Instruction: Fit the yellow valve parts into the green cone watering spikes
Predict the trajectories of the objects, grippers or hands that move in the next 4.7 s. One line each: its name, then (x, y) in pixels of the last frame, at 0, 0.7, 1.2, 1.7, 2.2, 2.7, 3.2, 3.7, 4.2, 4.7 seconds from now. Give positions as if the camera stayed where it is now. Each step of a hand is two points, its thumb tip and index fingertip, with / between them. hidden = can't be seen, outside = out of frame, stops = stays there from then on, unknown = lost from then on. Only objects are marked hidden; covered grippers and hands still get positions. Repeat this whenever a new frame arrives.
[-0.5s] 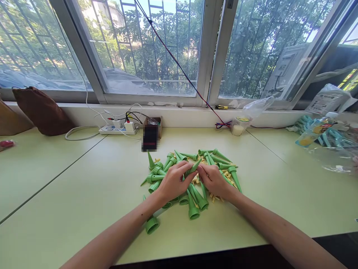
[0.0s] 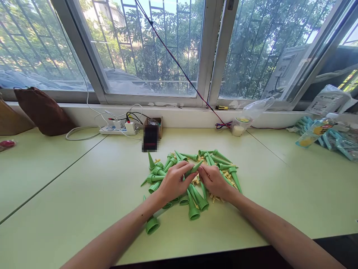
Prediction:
left hand: (196, 173)/(196, 173) (196, 172)/(195, 174) (196, 173)/(192, 178) stops

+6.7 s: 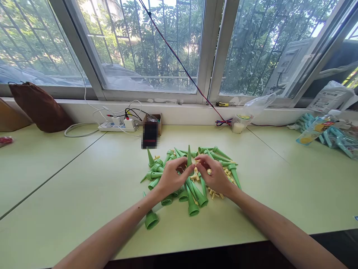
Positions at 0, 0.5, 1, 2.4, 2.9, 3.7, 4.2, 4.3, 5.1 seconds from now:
right hand: (198, 165)/(195, 162) (195, 168)/(193, 165) (196, 168)/(193, 166) (195, 169)/(195, 173) (195, 169)/(195, 174) (195, 170)/(197, 175) stops

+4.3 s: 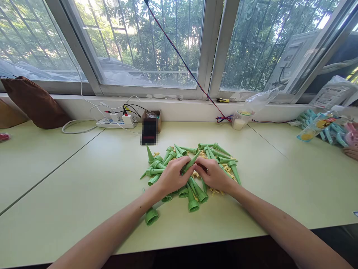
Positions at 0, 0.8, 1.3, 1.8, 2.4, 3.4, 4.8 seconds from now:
left hand: (193, 166)/(188, 172) (193, 165)/(186, 172) (194, 166)/(186, 172) (195, 166)/(191, 171) (194, 164)/(193, 164) (193, 163)/(194, 160) (192, 161)/(193, 152)

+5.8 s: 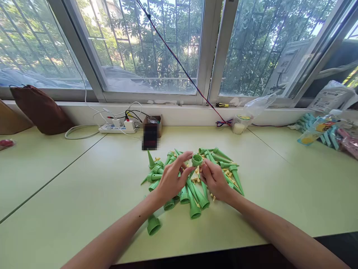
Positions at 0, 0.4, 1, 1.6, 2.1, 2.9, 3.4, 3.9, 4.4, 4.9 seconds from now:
green cone watering spike: (197, 161) (194, 162) (191, 165) (193, 169) (193, 166) (193, 164) (193, 165) (195, 161) (197, 165) (197, 164)
left hand: (192, 167)/(193, 153) (188, 163)/(193, 161) (189, 156)/(193, 162) (193, 162)/(195, 161) (193, 165)/(192, 150) (195, 167)/(195, 156) (193, 164)/(197, 164) (200, 172)/(200, 171) (203, 176)/(194, 176) (197, 172)/(192, 176)
right hand: (202, 163)/(204, 175) (197, 168)/(198, 175) (196, 168)/(193, 173) (199, 166)/(196, 171) (198, 165)/(198, 171) (198, 165)/(206, 174) (198, 167)/(205, 175) (201, 162)/(206, 171) stops

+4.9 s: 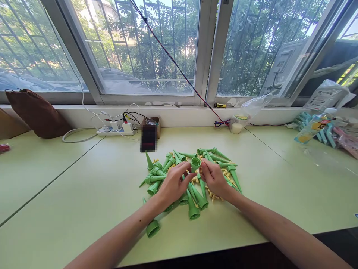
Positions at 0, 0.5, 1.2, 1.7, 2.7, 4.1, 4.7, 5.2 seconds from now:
left hand: (195, 172)/(191, 177) (193, 165)/(187, 169) (190, 160)/(195, 178) (196, 167)/(195, 174) (194, 174)/(199, 168) (193, 168)/(190, 165) (195, 170)/(187, 171) (193, 169)/(186, 176)

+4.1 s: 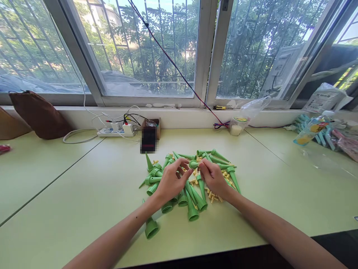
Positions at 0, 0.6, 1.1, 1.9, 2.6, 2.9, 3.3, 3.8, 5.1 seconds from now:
left hand: (193, 169)/(190, 166) (195, 171)/(187, 172) (193, 170)/(186, 177) (192, 171)/(188, 174) (188, 164)/(187, 175) stops

